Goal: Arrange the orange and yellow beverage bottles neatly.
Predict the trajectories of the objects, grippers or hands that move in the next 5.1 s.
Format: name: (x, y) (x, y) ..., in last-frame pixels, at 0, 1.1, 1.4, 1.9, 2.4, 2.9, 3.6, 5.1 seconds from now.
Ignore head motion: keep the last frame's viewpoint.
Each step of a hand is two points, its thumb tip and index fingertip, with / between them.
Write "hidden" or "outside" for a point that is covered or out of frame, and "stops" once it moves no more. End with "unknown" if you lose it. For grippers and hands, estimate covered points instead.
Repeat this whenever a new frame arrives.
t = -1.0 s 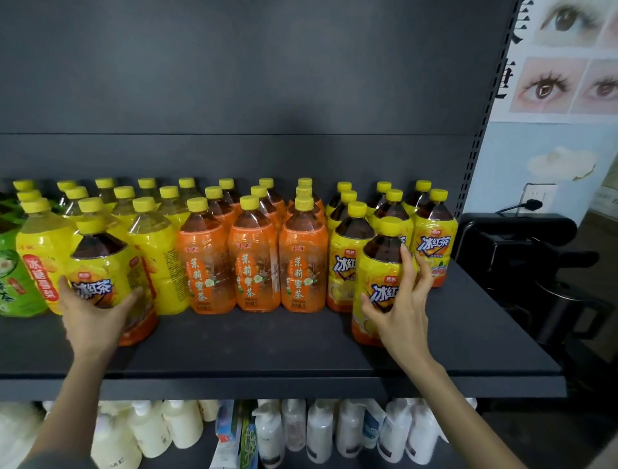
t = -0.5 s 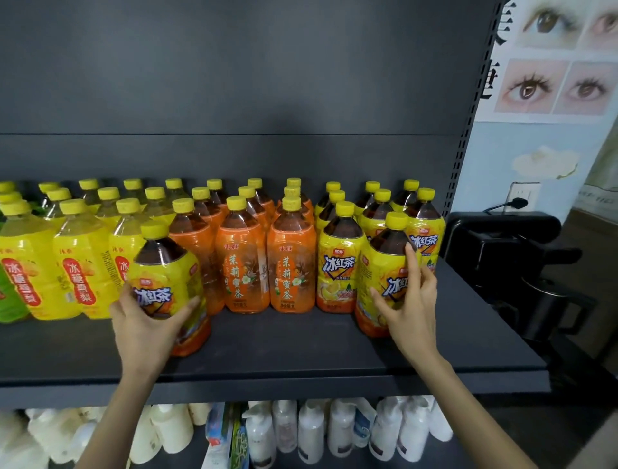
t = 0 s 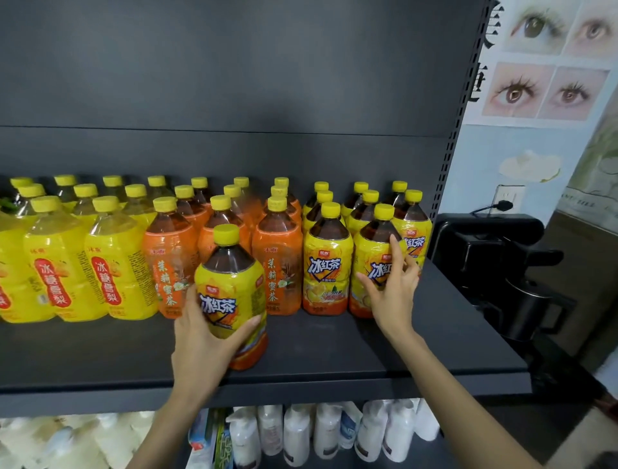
iced tea bottle with yellow label: (232, 297) (327, 293) (369, 290) (414, 281) (432, 270) (424, 262) (426, 257) (426, 257)
left hand: (260, 319)/(201, 280) (303, 305)/(302, 277) (342, 313)/(345, 281) (338, 308)/(336, 251) (329, 296)/(328, 240) (341, 313)/(337, 244) (316, 286)/(283, 242) (228, 305)/(223, 274)
right hand: (357, 270)/(392, 234) (314, 306)/(347, 250) (341, 298)/(394, 246) (394, 286)/(443, 242) (412, 273)/(461, 233) (405, 266)/(451, 230) (366, 267)/(410, 234) (251, 274)/(273, 232)

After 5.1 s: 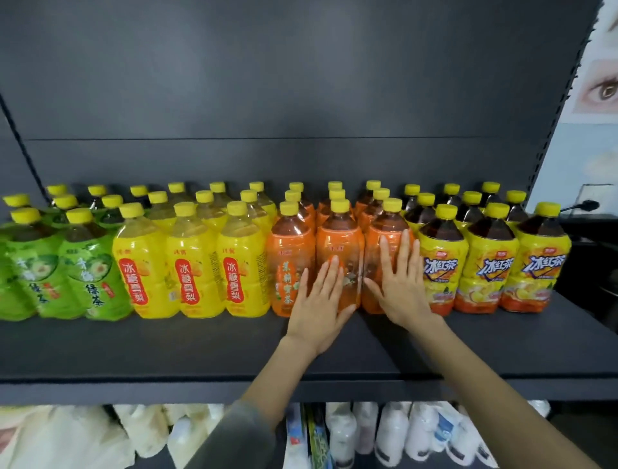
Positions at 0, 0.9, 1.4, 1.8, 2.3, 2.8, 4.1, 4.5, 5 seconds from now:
left hand: (350, 304)/(333, 275) (247, 287)/(235, 255) (204, 309)/(193, 265) (58, 281)/outside (35, 281)/outside (18, 287)/outside outside (105, 291)/(82, 246) (122, 292)/(102, 256)
right hand: (364, 275)/(387, 234) (271, 271)/(286, 234) (223, 265)/(236, 235) (115, 274)/(131, 238) (115, 274)/(131, 239) (73, 281)/(86, 240) (110, 275)/(139, 241) (148, 283)/(175, 244) (195, 289)/(209, 250)

